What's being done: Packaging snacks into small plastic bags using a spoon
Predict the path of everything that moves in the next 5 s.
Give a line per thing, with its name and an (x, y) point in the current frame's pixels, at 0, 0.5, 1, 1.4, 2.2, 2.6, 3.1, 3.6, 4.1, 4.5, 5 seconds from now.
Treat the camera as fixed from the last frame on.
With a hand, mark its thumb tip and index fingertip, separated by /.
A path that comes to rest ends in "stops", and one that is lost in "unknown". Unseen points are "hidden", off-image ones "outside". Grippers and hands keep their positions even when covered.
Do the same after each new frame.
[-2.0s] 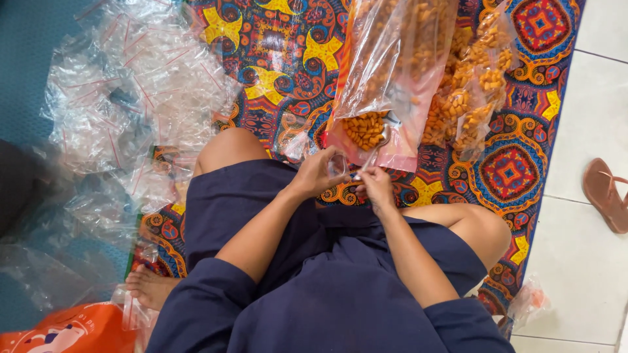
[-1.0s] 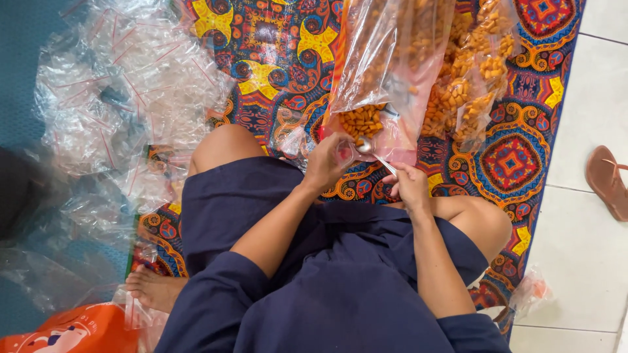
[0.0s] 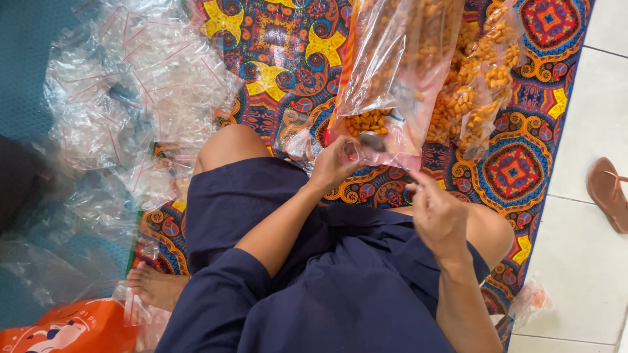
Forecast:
metal spoon: (391, 156) (379, 161) (381, 161) (381, 157) (371, 167) (418, 151) (391, 157) (397, 161) (396, 169) (408, 158) (379, 161)
left hand: (367, 163)/(358, 146) (361, 161)/(354, 141) (364, 161)/(358, 143) (356, 153)/(350, 135) (368, 166)/(364, 148) (368, 167)/(361, 143) (370, 168)/(367, 141) (370, 167)/(364, 143) (370, 167)/(366, 143) (368, 167)/(363, 140) (362, 155)/(359, 134)
right hand: (421, 190)/(408, 171) (399, 173)/(391, 163) (402, 174)/(394, 166) (405, 173)/(397, 163) (376, 184)/(376, 176) (440, 164)/(427, 156) (406, 164)/(402, 158) (420, 172)/(413, 168) (431, 185)/(419, 175) (431, 182)/(422, 170) (398, 171)/(392, 164)

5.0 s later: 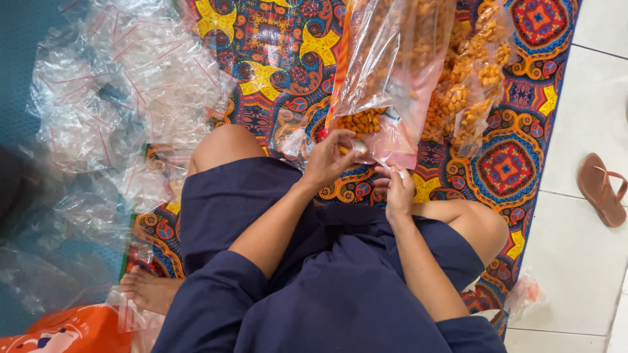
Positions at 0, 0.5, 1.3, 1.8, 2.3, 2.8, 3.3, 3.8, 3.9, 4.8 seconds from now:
metal spoon: (375, 160) (380, 159) (363, 169) (387, 154) (368, 154) (383, 157) (387, 161) (366, 171) (383, 162) (372, 155)
left hand: (358, 154)/(355, 133) (359, 156)/(354, 134) (363, 168)/(363, 144) (359, 155)/(359, 135) (357, 152)/(352, 129) (360, 155)/(352, 127) (370, 161)/(363, 132) (363, 169)/(367, 139) (360, 159)/(362, 133) (352, 150)/(349, 127)
right hand: (393, 170)/(388, 162) (402, 168)/(395, 164) (371, 194)/(366, 182) (407, 166)/(400, 160) (386, 165)/(382, 161) (406, 171)/(400, 168) (417, 183)/(407, 171) (380, 194)/(371, 182) (410, 190)/(399, 177) (394, 164)/(387, 159)

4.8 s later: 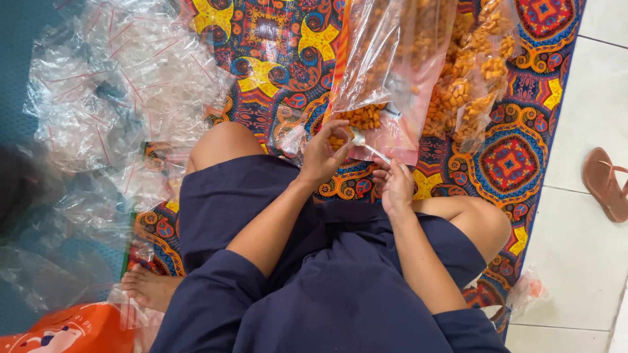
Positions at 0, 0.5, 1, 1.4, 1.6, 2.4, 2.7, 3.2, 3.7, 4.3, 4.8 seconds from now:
metal spoon: (372, 151) (400, 156) (391, 151) (389, 152) (373, 154) (394, 153) (387, 160) (362, 162) (393, 153) (376, 155) (395, 154)
small clear zip bag: (338, 141) (347, 147) (347, 149) (342, 142) (338, 141) (341, 141) (346, 143) (348, 150) (342, 141) stops
left hand: (350, 146)/(347, 123) (363, 156)/(360, 128) (365, 159)/(361, 129) (354, 149)/(355, 123) (352, 144)/(351, 120) (353, 149)/(352, 121) (360, 152)/(358, 123) (359, 156)/(359, 126) (352, 150)/(354, 123) (351, 145)/(352, 122) (355, 151)/(355, 124)
right hand: (393, 160)/(387, 154) (436, 170)/(426, 163) (417, 173)/(406, 164) (405, 161)/(399, 156) (388, 163)/(384, 157) (420, 173)/(413, 165) (419, 180)/(410, 169) (379, 192)/(371, 179) (410, 164)/(404, 158) (399, 167)/(392, 161) (429, 172)/(420, 160)

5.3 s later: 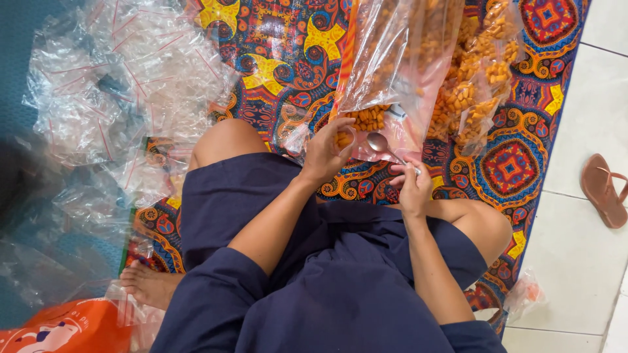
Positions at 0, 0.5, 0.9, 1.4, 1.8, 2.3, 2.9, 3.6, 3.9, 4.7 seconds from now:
metal spoon: (391, 153) (369, 149) (374, 149) (381, 151) (397, 152) (403, 147) (374, 148) (384, 150) (395, 154) (378, 154)
right hand: (410, 164)/(404, 158) (389, 162)/(385, 159) (391, 162)/(387, 155) (402, 167)/(396, 160) (430, 174)/(423, 163) (423, 174)/(418, 160) (390, 159)/(388, 152) (409, 168)/(403, 161) (425, 173)/(417, 160) (397, 165)/(394, 158)

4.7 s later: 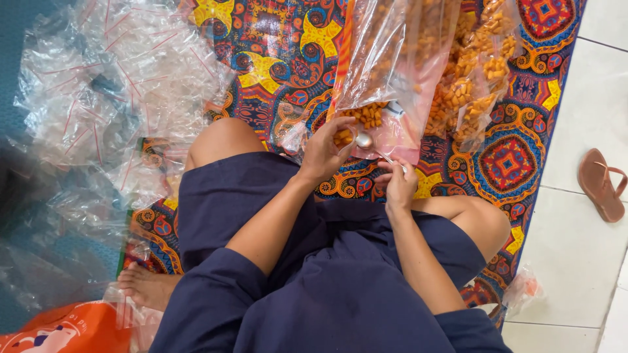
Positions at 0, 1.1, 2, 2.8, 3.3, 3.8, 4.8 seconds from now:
metal spoon: (377, 152) (396, 152) (393, 152) (372, 169) (383, 184) (376, 183) (366, 181)
small clear zip bag: (342, 138) (345, 139) (352, 145) (357, 156) (357, 160) (364, 175) (382, 145)
left hand: (353, 144)/(353, 116) (357, 147)/(359, 120) (364, 154)/(367, 123) (367, 169)/(378, 135) (365, 171)/(378, 139) (368, 166)/(382, 145) (385, 137)/(382, 126)
right hand: (396, 163)/(392, 156) (423, 172)/(417, 164) (415, 181)/(404, 170) (382, 189)/(375, 180) (396, 202)/(387, 193) (398, 177)/(394, 157) (392, 143)/(395, 143)

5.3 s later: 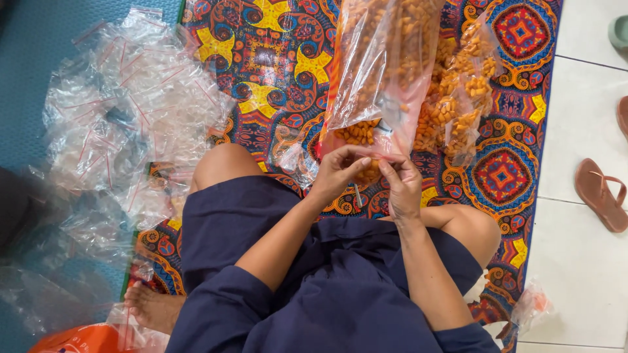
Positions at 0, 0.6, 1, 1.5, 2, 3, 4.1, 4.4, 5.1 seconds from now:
small clear zip bag: (370, 169) (375, 159) (372, 163) (370, 173) (373, 186) (388, 187) (387, 190) (403, 187) hidden
left hand: (370, 160)/(371, 151) (360, 158)/(352, 152) (366, 164)/(372, 152) (364, 165)/(366, 160) (367, 185)/(369, 176) (386, 185)/(382, 181) (387, 192)/(364, 186) (385, 162)/(378, 149) (328, 61)/(319, 59)
right hand: (379, 161)/(382, 157) (392, 161)/(396, 161) (369, 177)/(369, 165) (380, 176)/(383, 173) (385, 183)/(390, 183) (391, 186)/(395, 183) (395, 193)/(401, 192) (418, 184)/(418, 184) (436, 63)/(448, 56)

